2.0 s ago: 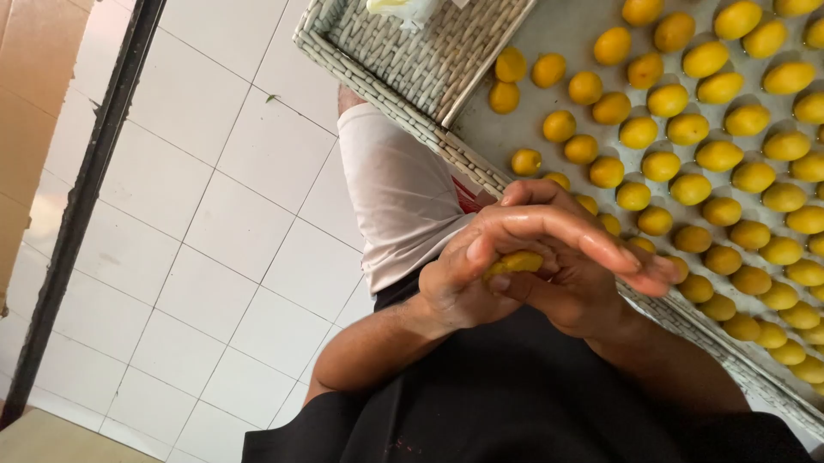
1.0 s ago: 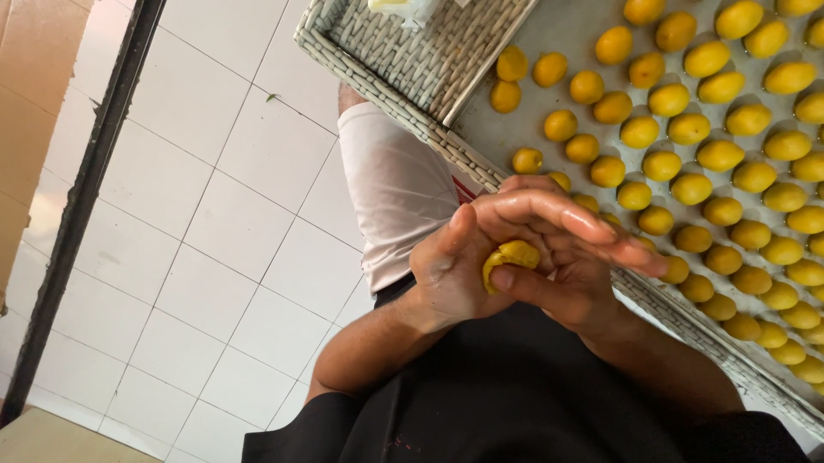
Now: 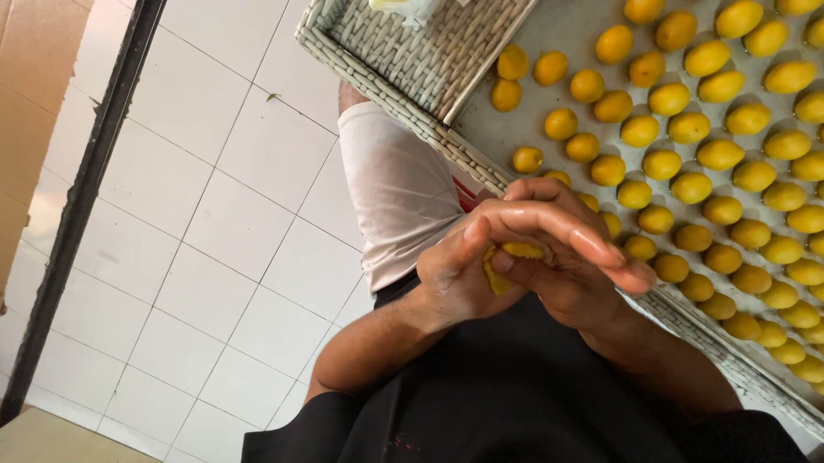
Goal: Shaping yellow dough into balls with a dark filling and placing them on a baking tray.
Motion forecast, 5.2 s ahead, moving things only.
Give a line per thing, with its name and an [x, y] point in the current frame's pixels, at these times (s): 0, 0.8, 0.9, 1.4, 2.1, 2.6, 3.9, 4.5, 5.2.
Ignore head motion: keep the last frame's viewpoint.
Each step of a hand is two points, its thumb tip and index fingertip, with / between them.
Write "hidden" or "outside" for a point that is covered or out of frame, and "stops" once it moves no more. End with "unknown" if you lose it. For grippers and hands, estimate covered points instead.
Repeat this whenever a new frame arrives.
left hand: [480, 224]/[606, 255] [504, 212]/[591, 268] [502, 203]/[591, 262] [520, 216]/[585, 274] [472, 203]/[572, 268] [437, 200]/[564, 256] [422, 218]/[569, 257] [437, 221]/[579, 269] [485, 227]/[583, 264]
right hand: [501, 264]/[511, 203] [502, 251]/[512, 197] [504, 247]/[512, 194] [488, 259]/[508, 199] [502, 246]/[506, 197] [488, 255]/[499, 191] [488, 278]/[499, 195] [493, 284]/[505, 198] [488, 256]/[506, 198]

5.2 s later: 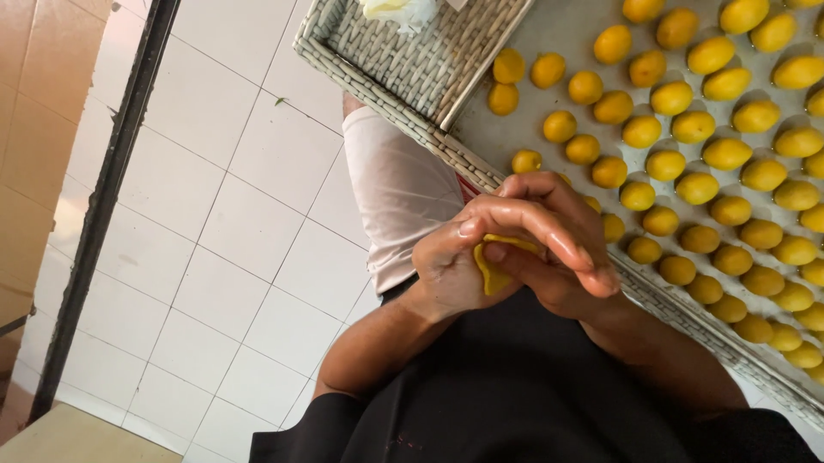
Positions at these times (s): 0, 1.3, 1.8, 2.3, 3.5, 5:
yellow dough piece: [500, 262] [492, 253] [452, 220] [454, 210] [476, 232] [460, 225]
dark filling piece: hidden hidden hidden hidden [464, 232] [447, 214]
left hand: [480, 226]/[578, 263] [483, 196]/[551, 252] [423, 169]/[498, 146] [431, 147]/[497, 92] [466, 164]/[557, 109] [433, 178]/[482, 138]
right hand: [488, 255]/[507, 197] [520, 285]/[509, 175] unknown

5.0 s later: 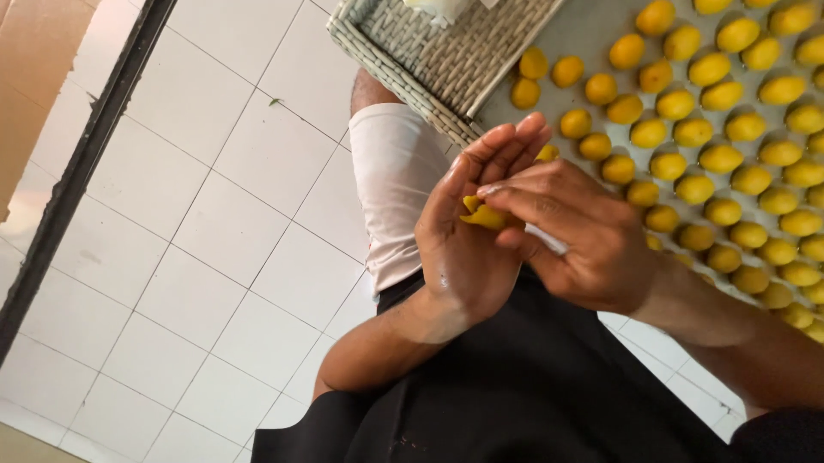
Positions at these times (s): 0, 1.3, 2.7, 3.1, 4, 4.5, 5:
yellow dough piece: [485, 215] [465, 244] [467, 247] [468, 245] [478, 262] [468, 263] [463, 280]
dark filling piece: [474, 203] [469, 239] [472, 245] [474, 243] [477, 264] hidden hidden
left hand: [462, 168]/[513, 132] [448, 252]/[456, 229] [443, 251]/[452, 235] [447, 249]/[455, 230] [464, 260]/[465, 244] [468, 272]/[462, 245] [462, 288]/[461, 269]
right hand: [497, 233]/[486, 199] [462, 259]/[476, 225] [471, 271]/[489, 236] [473, 261]/[493, 238] [484, 278]/[500, 246] [472, 271]/[493, 258] [468, 297]/[490, 281]

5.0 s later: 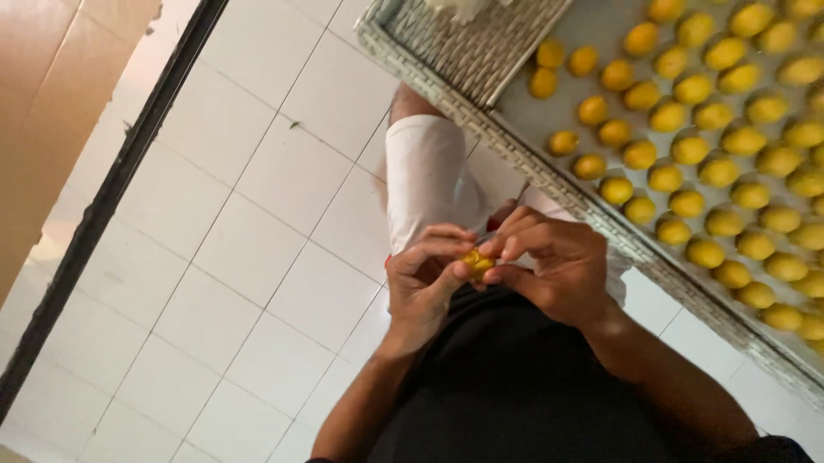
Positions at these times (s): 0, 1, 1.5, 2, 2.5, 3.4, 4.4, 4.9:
yellow dough piece: [478, 262] [585, 250] [585, 219] [596, 220] [591, 201] [592, 208] [592, 199] [594, 195]
left hand: [477, 269]/[476, 253] [544, 248]/[548, 230] [558, 223]/[555, 204] [572, 216]/[572, 201] [582, 226]/[574, 190] [575, 208]/[575, 192] [585, 212]/[591, 181] [582, 205]/[592, 186]
right hand: [484, 279]/[505, 262] [594, 270]/[626, 264] [585, 239]/[634, 219] [588, 233]/[636, 202] [595, 226]/[634, 195] [579, 218]/[612, 190] [579, 214]/[624, 181] [576, 214]/[630, 187]

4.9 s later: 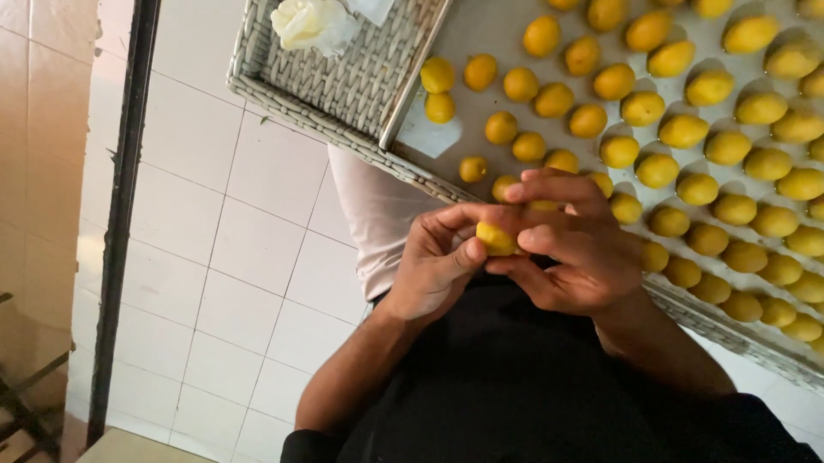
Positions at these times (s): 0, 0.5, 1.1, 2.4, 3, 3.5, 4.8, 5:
left hand: [485, 251]/[501, 221] [482, 255]/[490, 220] [486, 264]/[480, 225] [483, 262]/[477, 226] [487, 264]/[481, 223] [474, 250]/[470, 212] [479, 250]/[478, 222] [482, 253]/[483, 222]
right hand: [484, 257]/[521, 237] [499, 264]/[538, 227] [489, 271]/[506, 241] [484, 282]/[524, 239] [485, 274]/[525, 241] [491, 263]/[534, 235] [481, 265]/[520, 239] [475, 272]/[513, 235]

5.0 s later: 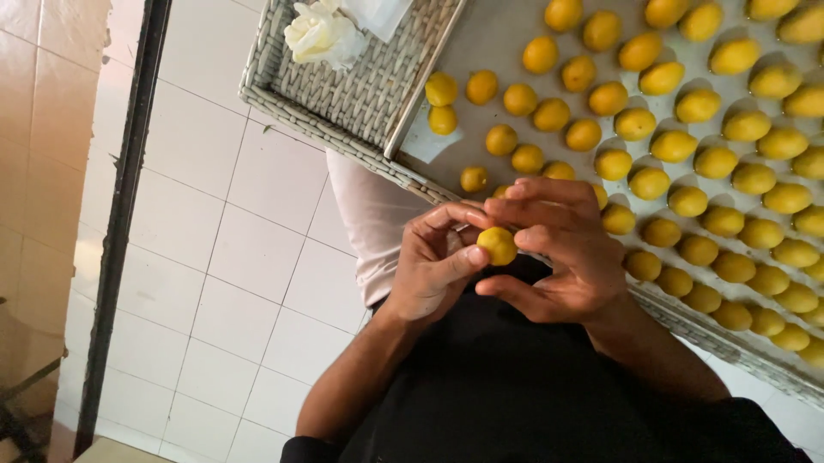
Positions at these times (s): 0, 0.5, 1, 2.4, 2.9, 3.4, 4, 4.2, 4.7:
yellow dough piece: [497, 246] [501, 246] [495, 246] [488, 239] [489, 239] [491, 235] [488, 229] [490, 231] [490, 242]
left hand: [483, 254]/[484, 224] [485, 252]/[496, 224] [482, 256]/[500, 230] [479, 249]/[497, 216] [475, 243]/[495, 222] [488, 260]/[483, 219] [483, 252]/[469, 215] [480, 252]/[479, 211] [480, 257]/[486, 225]
right hand: [476, 272]/[514, 236] [479, 264]/[498, 238] [479, 257]/[515, 234] [488, 254]/[526, 239] [495, 257]/[534, 239] [506, 254]/[550, 234] [509, 249]/[555, 233] [495, 250]/[534, 235] [500, 273]/[529, 235]

